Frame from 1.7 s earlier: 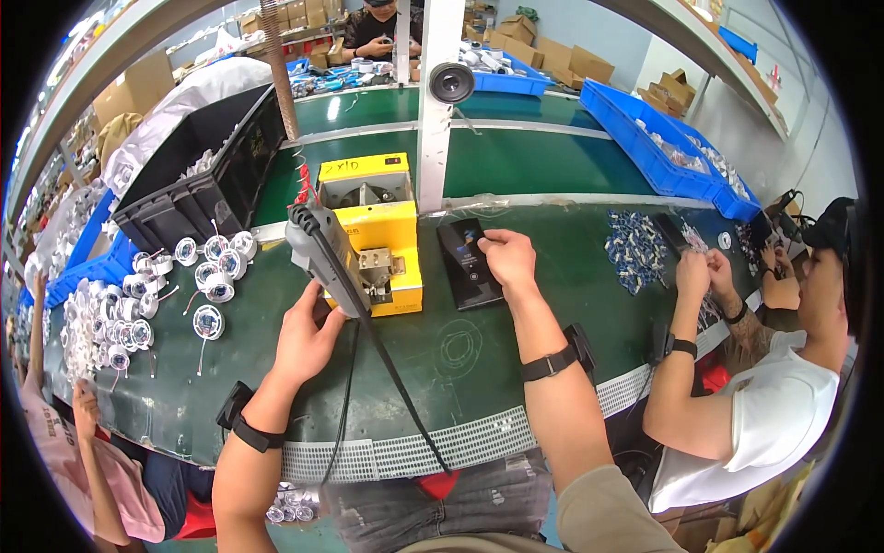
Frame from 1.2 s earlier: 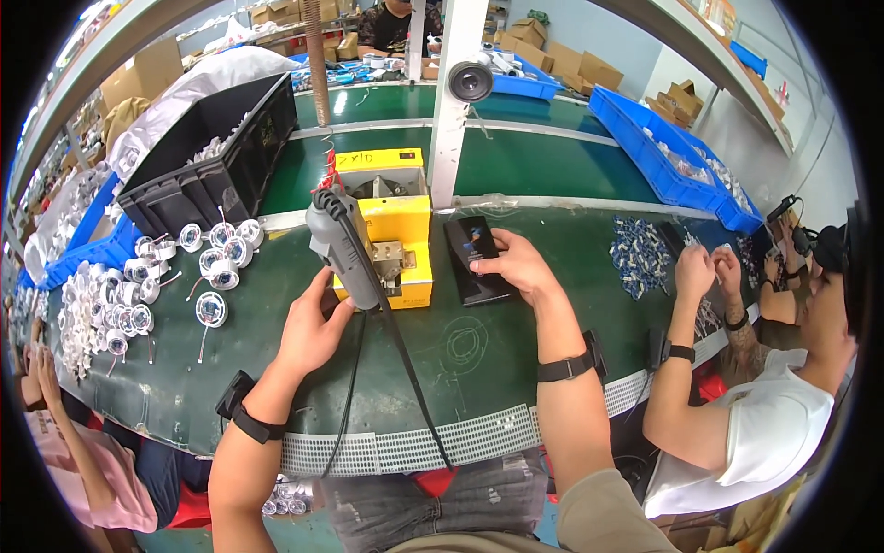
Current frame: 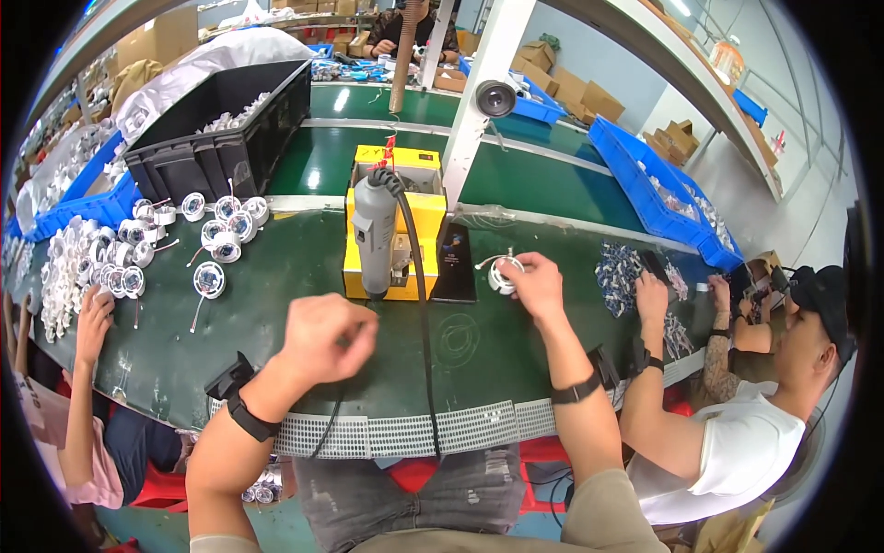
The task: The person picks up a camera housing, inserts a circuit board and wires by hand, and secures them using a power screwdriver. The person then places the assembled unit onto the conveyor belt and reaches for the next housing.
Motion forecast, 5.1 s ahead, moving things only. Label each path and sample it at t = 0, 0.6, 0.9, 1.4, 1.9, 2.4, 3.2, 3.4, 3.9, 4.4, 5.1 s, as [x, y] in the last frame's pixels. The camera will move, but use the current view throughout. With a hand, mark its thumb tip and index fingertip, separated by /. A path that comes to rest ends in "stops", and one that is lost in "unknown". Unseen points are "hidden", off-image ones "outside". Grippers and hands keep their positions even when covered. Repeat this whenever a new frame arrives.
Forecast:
gray power screwdriver: [374, 235] [374, 235] [374, 235] [374, 235] [374, 235] [374, 235] [374, 235] [374, 235] [374, 235] [400, 215] [436, 188]
white round camera housing: [506, 275] [407, 350] [399, 345] [397, 342] [390, 336] [401, 332] [411, 330] [412, 332] [414, 334] [400, 331] [397, 326]
left hand: [366, 324]/[368, 322] [410, 380]/[426, 315] [407, 373]/[423, 316] [401, 346]/[415, 304] [377, 296]/[416, 318] [386, 307]/[416, 302] [401, 324]/[421, 296] [405, 328]/[424, 297] [423, 348]/[425, 299] [399, 322]/[408, 311] [393, 318]/[400, 308]
right hand: [501, 264]/[512, 266] [426, 320]/[432, 282] [426, 340]/[415, 329] [435, 323]/[423, 324] [423, 346]/[431, 346] [429, 336]/[430, 313] [424, 339]/[424, 326] [424, 338]/[427, 320] [428, 334]/[428, 307] [385, 252]/[420, 198] [437, 191]/[465, 158]

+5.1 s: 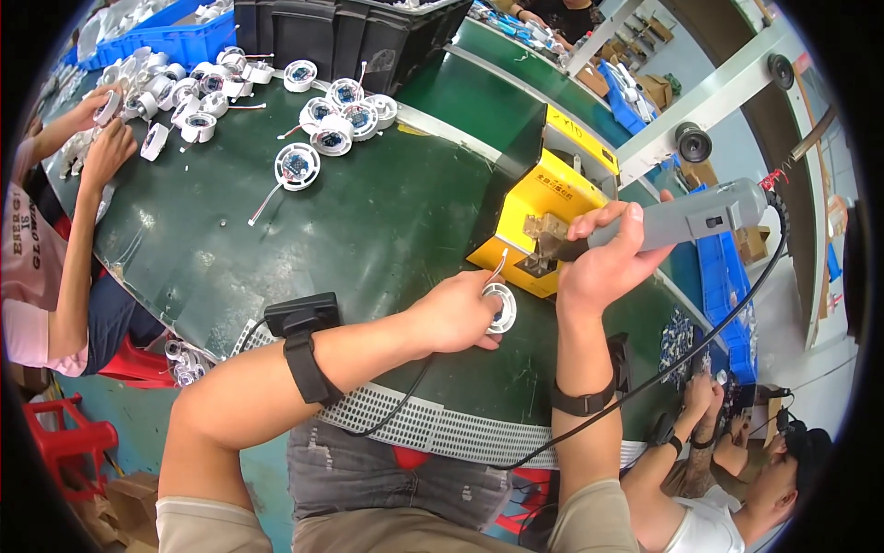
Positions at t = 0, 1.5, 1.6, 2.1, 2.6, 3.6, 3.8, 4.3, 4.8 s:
gray power screwdriver: [677, 221] [660, 278] [656, 277] [654, 278] [653, 279] [720, 299] [707, 246] [680, 214] [676, 283]
white round camera housing: [496, 308] [497, 299] [495, 299] [496, 297] [495, 296] [503, 299] [505, 295] [485, 313] [479, 319]
left hand: [501, 300]/[502, 289] [502, 291]/[508, 290] [501, 290]/[507, 291] [503, 290]/[509, 289] [502, 296]/[507, 289] [494, 341]/[525, 332] [485, 329]/[518, 322] [497, 313]/[511, 302] [491, 317]/[501, 311]
right hand: [637, 207]/[663, 189] [607, 270]/[627, 230] [605, 269]/[625, 229] unknown

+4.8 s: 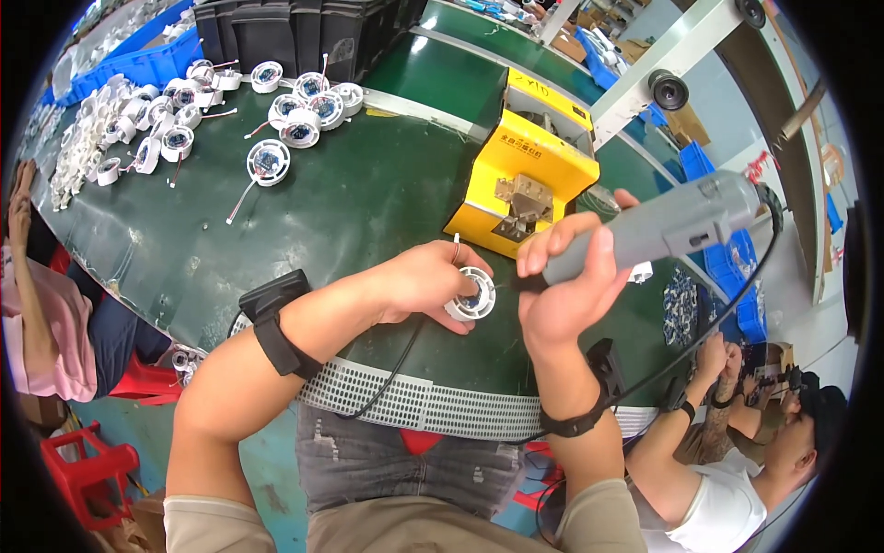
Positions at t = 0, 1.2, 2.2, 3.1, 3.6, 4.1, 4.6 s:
gray power screwdriver: [656, 228] [692, 258] [594, 200] [537, 170] stops
white round camera housing: [470, 293] [360, 172] [304, 164] stops
white round camera housing: [641, 271] [641, 271] [641, 271] [545, 270] [503, 273] [467, 275] [494, 296]
left hand: [476, 289]/[487, 282] [369, 184]/[372, 131] [521, 146]/[520, 141] [485, 259]/[509, 260] [397, 209]/[422, 214] [433, 236]/[464, 222] [487, 262]/[514, 261]
right hand: [608, 227]/[616, 187] [642, 245]/[652, 217] [554, 239]/[581, 193] [528, 273]/[554, 257] [468, 262]/[488, 238] [506, 259]/[504, 241] [535, 295]/[540, 303]

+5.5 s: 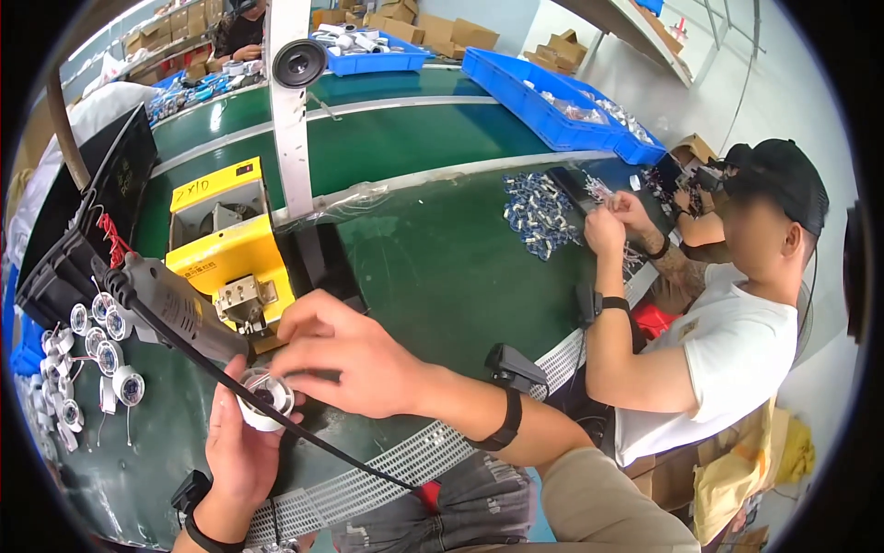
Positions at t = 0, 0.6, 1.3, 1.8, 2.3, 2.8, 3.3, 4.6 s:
gray power screwdriver: [180, 311] [180, 311] [180, 311] [180, 311] [273, 185] [271, 186] [296, 218] [188, 299]
white round camera housing: [265, 400] [282, 401] [293, 397] [308, 391] [312, 381] [311, 382] [304, 380] [184, 372]
left hand: [225, 394]/[241, 354] [256, 410]/[270, 347] [261, 412]/[273, 347] [302, 394]/[298, 349] [302, 385]/[308, 363] [297, 386]/[303, 368] [292, 379]/[299, 362] [186, 371]/[173, 344]
right hand: [289, 384]/[274, 362] [301, 394]/[287, 377] [302, 404]/[292, 383] [302, 377]/[290, 333] [249, 222]/[267, 154] [236, 218]/[252, 165] [248, 270]/[259, 204] [303, 294]/[316, 244]

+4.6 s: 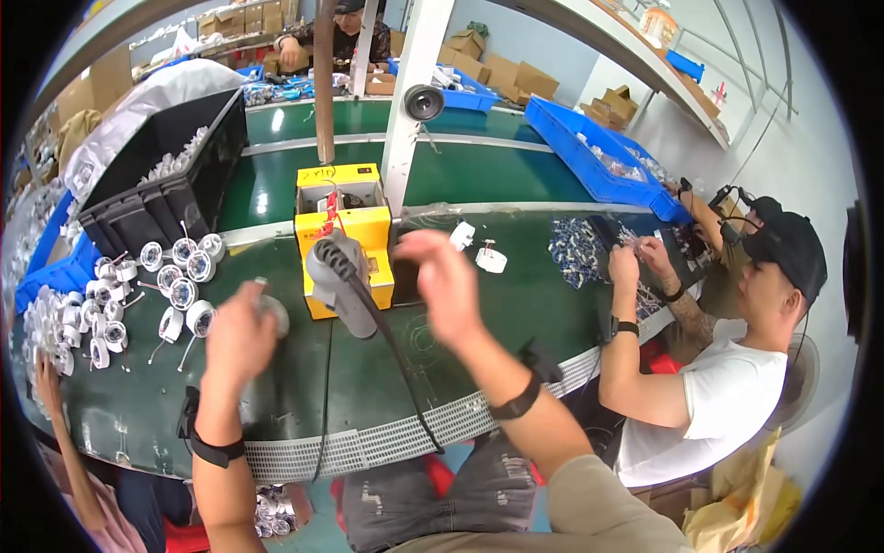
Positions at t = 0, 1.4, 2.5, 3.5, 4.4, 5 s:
gray power screwdriver: [343, 286] [343, 286] [343, 286] [343, 286] [439, 184] [433, 188]
white round camera housing: [271, 318] [227, 271] stops
white round camera housing: [490, 259] [359, 346] [367, 342] [378, 355] [360, 355] [358, 350]
left hand: [272, 318]/[264, 294] [338, 329]/[365, 318] [341, 335]/[360, 318] [377, 365]/[388, 324] [361, 348]/[364, 339] [358, 344]/[364, 337]
right hand: [408, 271]/[417, 239] [382, 348]/[380, 335] [395, 333]/[397, 318] [392, 357]/[400, 342] [389, 211]/[405, 171] [379, 209]/[390, 179]

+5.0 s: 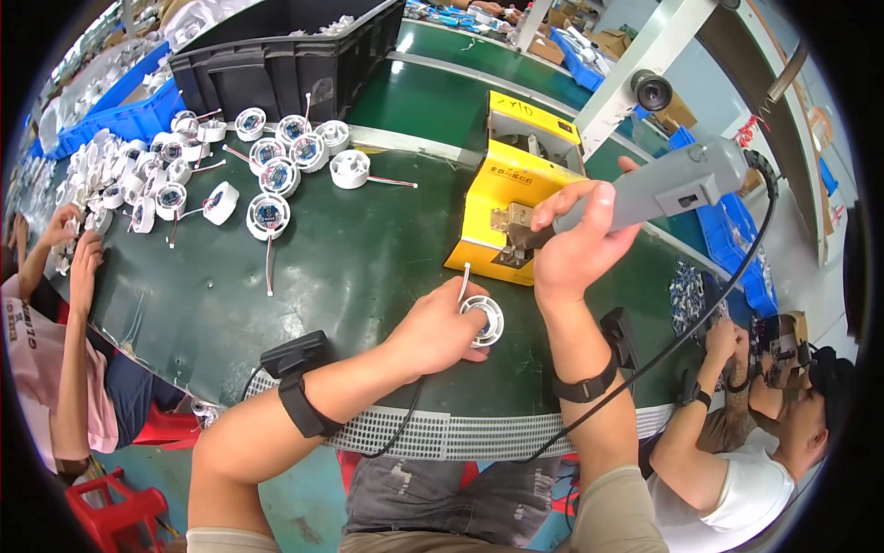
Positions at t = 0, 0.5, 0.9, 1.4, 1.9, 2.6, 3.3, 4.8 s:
gray power screwdriver: [656, 189] [652, 218] [645, 235] [635, 259] [592, 252] [540, 197] stops
white round camera housing: [481, 321] [481, 319] [479, 317] [485, 317] [470, 320] [307, 185] stops
white round camera housing: [610, 238] [610, 238] [610, 238] [610, 238] [603, 266] [587, 316] [472, 353] [497, 321]
left hand: [482, 313]/[485, 305] [481, 311]/[485, 304] [478, 312]/[484, 301] [480, 311]/[487, 302] [473, 307]/[480, 294] [482, 317]/[480, 317] [491, 353]/[488, 322] [494, 299]/[512, 291]
right hand: [605, 183]/[615, 155] [605, 220]/[610, 184] unknown

